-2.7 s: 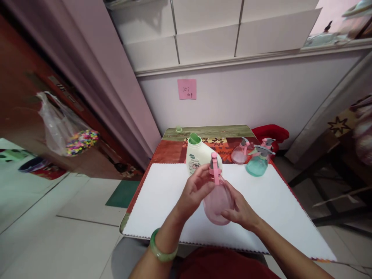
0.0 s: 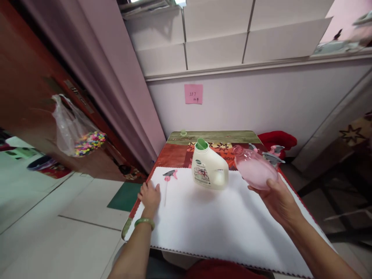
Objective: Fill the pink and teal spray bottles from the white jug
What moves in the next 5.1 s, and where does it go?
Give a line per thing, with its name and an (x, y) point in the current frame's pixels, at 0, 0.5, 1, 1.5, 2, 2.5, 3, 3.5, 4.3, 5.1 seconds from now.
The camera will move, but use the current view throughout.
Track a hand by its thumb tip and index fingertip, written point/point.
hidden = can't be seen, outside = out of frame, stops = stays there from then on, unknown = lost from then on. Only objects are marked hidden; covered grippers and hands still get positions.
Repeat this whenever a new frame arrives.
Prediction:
translucent pink bottle: (255, 168) (233, 149) (230, 144) (226, 139) (232, 139) (233, 137) (234, 134) (232, 131) (232, 129) (227, 128)
right hand: (264, 177)/(260, 161) (241, 148)/(237, 140) unknown

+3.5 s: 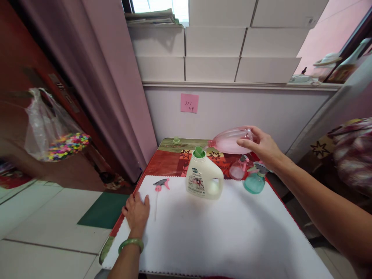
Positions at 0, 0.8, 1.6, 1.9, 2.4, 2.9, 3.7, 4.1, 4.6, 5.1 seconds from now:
translucent pink bottle: (231, 141) (231, 139) (226, 138) (225, 136) (217, 136) (211, 134) (203, 132) stops
right hand: (236, 141)/(238, 131) (234, 139)/(236, 129) (228, 137)/(230, 127) (226, 137)/(227, 125) (217, 136)/(219, 118) (209, 137)/(210, 116) (197, 135)/(197, 117) (197, 134)/(198, 119) (197, 134)/(198, 119) (199, 134)/(202, 120)

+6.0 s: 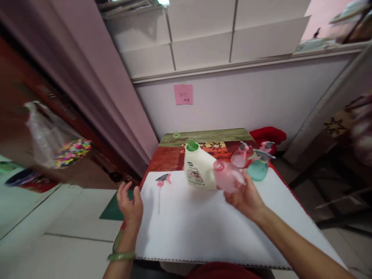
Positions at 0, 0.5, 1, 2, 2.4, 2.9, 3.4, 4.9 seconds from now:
translucent pink bottle: (227, 177) (213, 210) (211, 212) (216, 208) (216, 208) (217, 206) (219, 204) (203, 237)
pink and grey spray head: (163, 180) (163, 180) (163, 180) (180, 190) (203, 203) (241, 193) (247, 155) (208, 181)
left hand: (138, 188)/(133, 183) (225, 223)/(203, 196) (207, 225)/(198, 201) (168, 201)/(178, 203) (204, 218)/(197, 207) (220, 224)/(223, 211) (228, 221)/(211, 193) (186, 229)/(210, 233)
right hand: (239, 168)/(224, 175) (222, 194)/(205, 205) (210, 221)/(216, 199) (220, 215)/(216, 204) (210, 217)/(210, 208) (233, 205)/(230, 200) (238, 172)/(239, 173) (209, 206)/(203, 205)

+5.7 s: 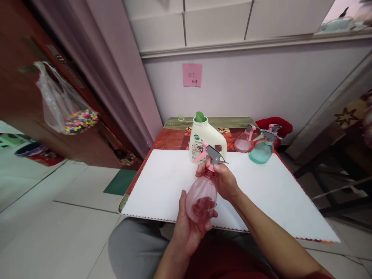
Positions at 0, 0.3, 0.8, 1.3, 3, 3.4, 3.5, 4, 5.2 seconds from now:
translucent pink bottle: (202, 198) (203, 199) (202, 196) (198, 197) (201, 191) (208, 196) (208, 193) (213, 188) (150, 162)
pink and grey spray head: (211, 156) (214, 155) (213, 154) (212, 154) (224, 153) (229, 156) (232, 155) (232, 153) (150, 136)
left hand: (188, 188)/(210, 196) (189, 189)/(212, 197) (186, 187)/(201, 189) (181, 190)/(196, 189) (208, 198)/(189, 182) (219, 222)/(183, 190) (190, 210)/(172, 179) (216, 206)/(195, 180) (153, 161)/(146, 165)
right hand: (213, 165)/(208, 168) (216, 165)/(211, 167) (214, 162)/(209, 164) (214, 162)/(208, 165) (223, 159)/(217, 162) (227, 162)/(221, 165) (229, 162)/(223, 165) (228, 161)/(224, 163) (217, 172)/(217, 172)

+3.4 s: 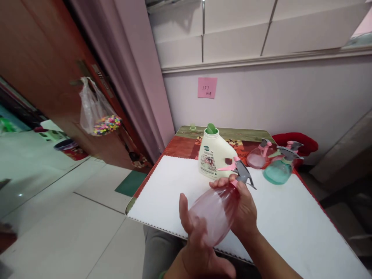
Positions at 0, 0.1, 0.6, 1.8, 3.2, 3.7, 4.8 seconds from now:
translucent pink bottle: (214, 214) (215, 210) (221, 204) (160, 168) (182, 143) stops
pink and grey spray head: (239, 172) (244, 172) (244, 169) (162, 143) (196, 142) stops
translucent teal bottle: (278, 171) (278, 171) (278, 171) (278, 171) (278, 171) (284, 177) (209, 202)
pale green and grey spray head: (287, 154) (287, 154) (287, 154) (287, 154) (287, 154) (310, 162) (237, 185)
left hand: (224, 247)/(189, 203) (193, 226)/(179, 189) (222, 226)/(202, 193) (163, 167)/(156, 170) (164, 185)/(140, 175) (191, 193)/(176, 175) (217, 210)/(197, 188)
right hand: (237, 179)/(231, 182) (239, 180)/(233, 182) (239, 177)/(234, 179) (226, 187)/(226, 186) (279, 171)/(302, 175) (274, 174)/(297, 173) (212, 179)/(214, 180)

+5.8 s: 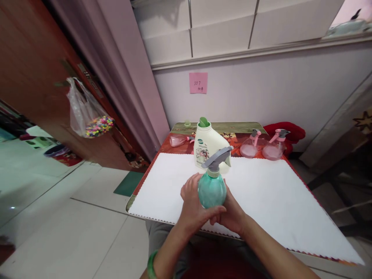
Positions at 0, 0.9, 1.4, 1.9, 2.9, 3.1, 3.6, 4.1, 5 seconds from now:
translucent teal bottle: (212, 191) (214, 191) (219, 188) (245, 134) (226, 123) (226, 122) (227, 119) (229, 116) (234, 108)
pale green and grey spray head: (218, 160) (208, 149) (140, 124) (166, 167) stops
left hand: (223, 209)/(203, 175) (208, 157)/(210, 158) (138, 131)/(150, 129) (166, 172)/(168, 167) stops
right hand: (220, 179)/(200, 194) (227, 181)/(205, 192) (225, 201)/(220, 179) (247, 141)/(250, 129) (226, 125)/(231, 114) (226, 124)/(232, 112) (228, 120)/(233, 109) (231, 118)/(235, 105) (235, 111)/(239, 96)

